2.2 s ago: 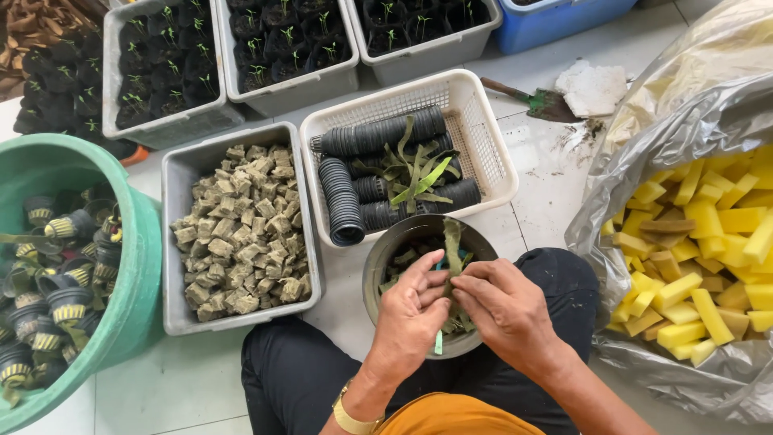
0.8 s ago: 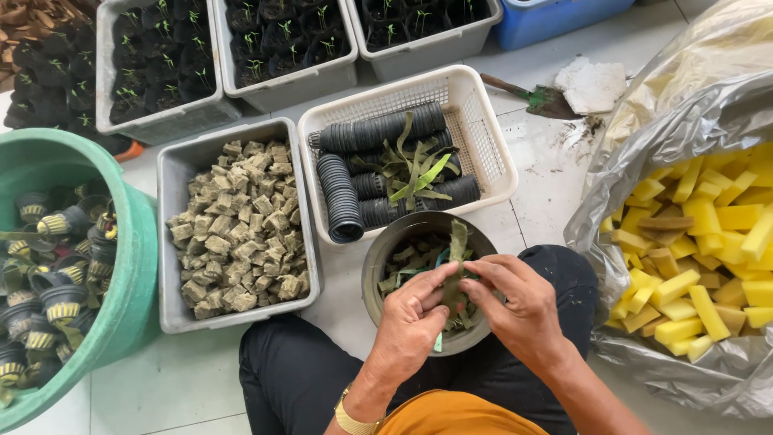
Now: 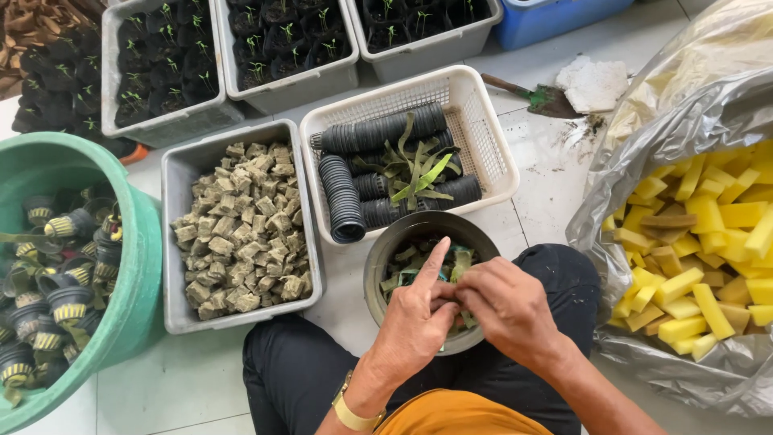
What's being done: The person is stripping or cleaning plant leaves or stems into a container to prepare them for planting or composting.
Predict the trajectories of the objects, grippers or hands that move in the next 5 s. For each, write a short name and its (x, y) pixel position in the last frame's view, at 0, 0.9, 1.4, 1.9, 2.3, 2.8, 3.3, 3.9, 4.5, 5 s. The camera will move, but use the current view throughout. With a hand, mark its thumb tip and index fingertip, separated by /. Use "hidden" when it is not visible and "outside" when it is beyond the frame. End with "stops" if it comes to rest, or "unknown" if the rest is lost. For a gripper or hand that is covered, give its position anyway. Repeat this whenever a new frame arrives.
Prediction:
left hand: (450, 306)/(442, 238) (452, 300)/(434, 252) (453, 299)/(436, 245) (447, 302)/(433, 246) (447, 298)/(436, 238) (443, 296)/(425, 242) (438, 298)/(437, 266) (440, 289)/(434, 253) (448, 287)/(437, 242) (446, 279)/(432, 236)
right hand: (464, 291)/(462, 283) (479, 279)/(481, 277) (465, 290)/(464, 279) (492, 268)/(494, 270) (461, 291)/(458, 281) (461, 295)/(460, 282) (455, 273)/(461, 266) (469, 277)/(469, 269) (465, 286)/(466, 274) (472, 279)/(473, 259)

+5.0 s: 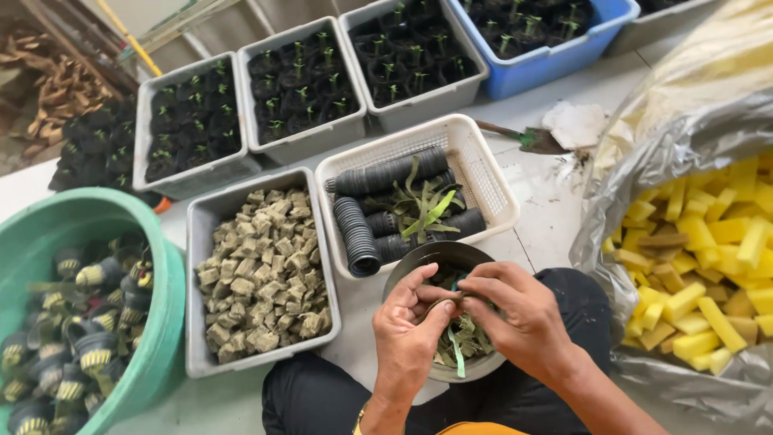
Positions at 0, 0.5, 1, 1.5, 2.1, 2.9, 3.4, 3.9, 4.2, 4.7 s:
olive-green fabric strip: (457, 302) (456, 298) (458, 306) (455, 302) (462, 302) (468, 301) (467, 320) (458, 344) (460, 351) (471, 339)
left hand: (448, 304)/(434, 266) (439, 300)/(428, 268) (441, 305)/(428, 274) (439, 300)/(430, 279) (455, 303)/(452, 281) (449, 314)/(453, 305) (465, 319)/(466, 309) (456, 320)/(456, 307) (472, 329)/(471, 315) (468, 333)/(469, 320)
right hand: (471, 300)/(471, 282) (489, 285)/(492, 280) (498, 285)/(496, 284) (504, 279)/(502, 280) (466, 299)/(470, 293) (486, 283)/(485, 284) (486, 298)/(480, 293) (506, 291)/(500, 290) (477, 310)/(480, 303) (481, 327)/(471, 291)

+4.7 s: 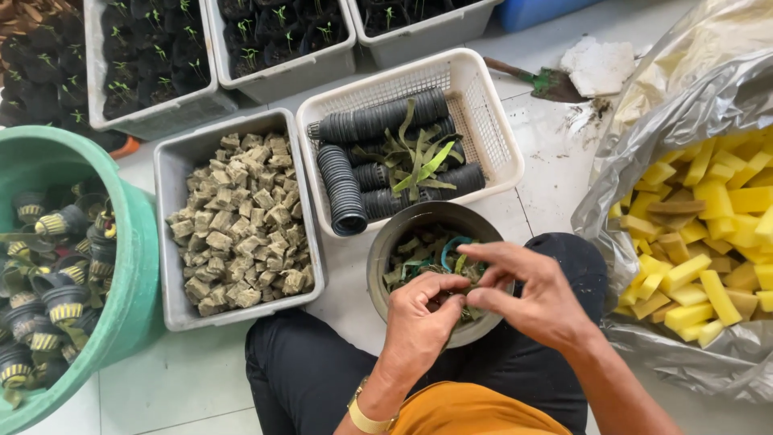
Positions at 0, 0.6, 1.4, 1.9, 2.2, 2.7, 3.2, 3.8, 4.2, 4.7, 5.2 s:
olive-green fabric strip: (465, 302) (455, 287) (456, 287) (455, 294) (460, 291) (450, 308) (450, 310) (415, 180) (405, 177) stops
left hand: (462, 296)/(465, 282) (447, 290)/(446, 263) (451, 289)/(445, 243) (444, 286)/(434, 241) (458, 288)/(447, 245) (452, 279)/(439, 246) (450, 297)/(444, 266) (394, 303)/(396, 294) (369, 305)/(368, 290) (369, 308)/(366, 294) (432, 269)/(441, 258)
right hand: (477, 290)/(469, 251) (482, 279)/(477, 263) (489, 264)/(491, 260) (494, 255)/(497, 256) (474, 279)/(475, 273) (468, 275)/(471, 262) (465, 288)/(463, 281) (443, 158)/(438, 152) (431, 256)/(429, 249) (424, 263)/(424, 261) (467, 281)/(463, 285)

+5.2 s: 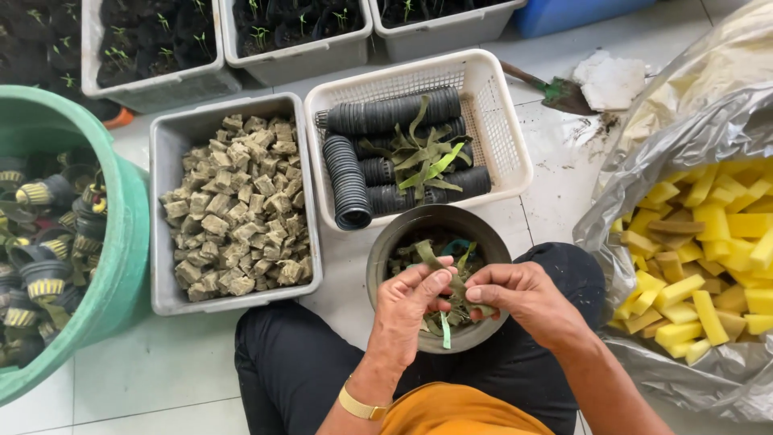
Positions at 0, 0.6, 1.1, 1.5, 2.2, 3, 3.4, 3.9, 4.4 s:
olive-green fabric strip: (440, 268) (433, 253) (440, 259) (442, 257) (449, 261) (470, 286) stops
left hand: (441, 275)/(448, 263) (438, 253)/(449, 246) (435, 253)/(451, 250) (445, 261)/(460, 255) (456, 271)/(459, 264) (459, 277)/(466, 289) (466, 291)/(467, 289) (464, 289)/(466, 284) (460, 276)/(466, 278)
right hand: (474, 288)/(468, 291) (462, 282)/(463, 263) (472, 284)/(482, 279) (475, 270)/(480, 261) (475, 272)/(466, 267) (502, 256)/(499, 256) (480, 285)/(471, 268) (525, 259)/(518, 255) (528, 249)/(519, 254)

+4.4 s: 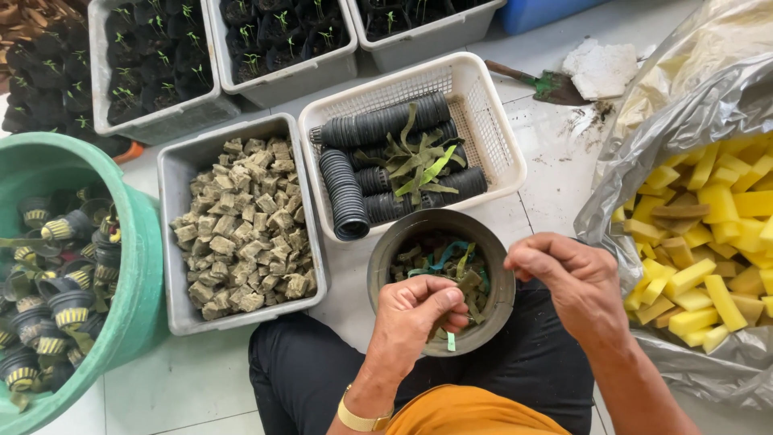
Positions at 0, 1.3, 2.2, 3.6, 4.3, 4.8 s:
olive-green fabric strip: (464, 296) (463, 297) (449, 278) (426, 263) (420, 153) (420, 153)
left hand: (453, 288)/(460, 288) (447, 279)/(451, 272) (436, 267)/(438, 261) (425, 260)/(422, 252) (377, 273)/(382, 266) (378, 291)/(379, 282)
right hand: (518, 257)/(510, 262) (497, 260)/(493, 263) (488, 268)/(486, 267) (463, 288)/(460, 283) (466, 186)/(460, 190) (424, 257)/(418, 253)

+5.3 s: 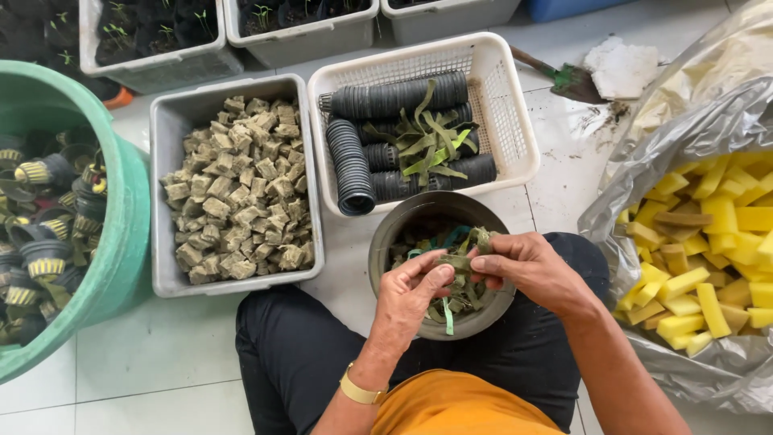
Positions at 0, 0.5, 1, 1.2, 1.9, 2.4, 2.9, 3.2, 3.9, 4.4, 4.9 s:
olive-green fabric strip: (459, 260) (450, 257) (387, 264) (386, 260) (468, 266) (472, 253) (442, 238) (474, 240) (475, 251) (472, 251) (468, 247)
left hand: (444, 268)/(448, 254) (428, 257)/(438, 258) (375, 265)/(381, 256) (374, 263)/(380, 259) (458, 275)/(462, 264) (468, 257)/(465, 241) (424, 223)/(426, 215) (467, 238)/(470, 229) (476, 254)/(475, 246) (457, 244)/(459, 239) (446, 238)/(449, 235)
right hand: (476, 260)/(471, 267) (492, 277)/(499, 279) (482, 296)/(479, 270) (424, 276)/(417, 268) (485, 270)/(477, 264) (485, 268)/(474, 269) (496, 289)/(493, 289) (489, 267)/(491, 249) (497, 266)/(503, 253) (501, 278)/(506, 258) (509, 273)/(517, 265)

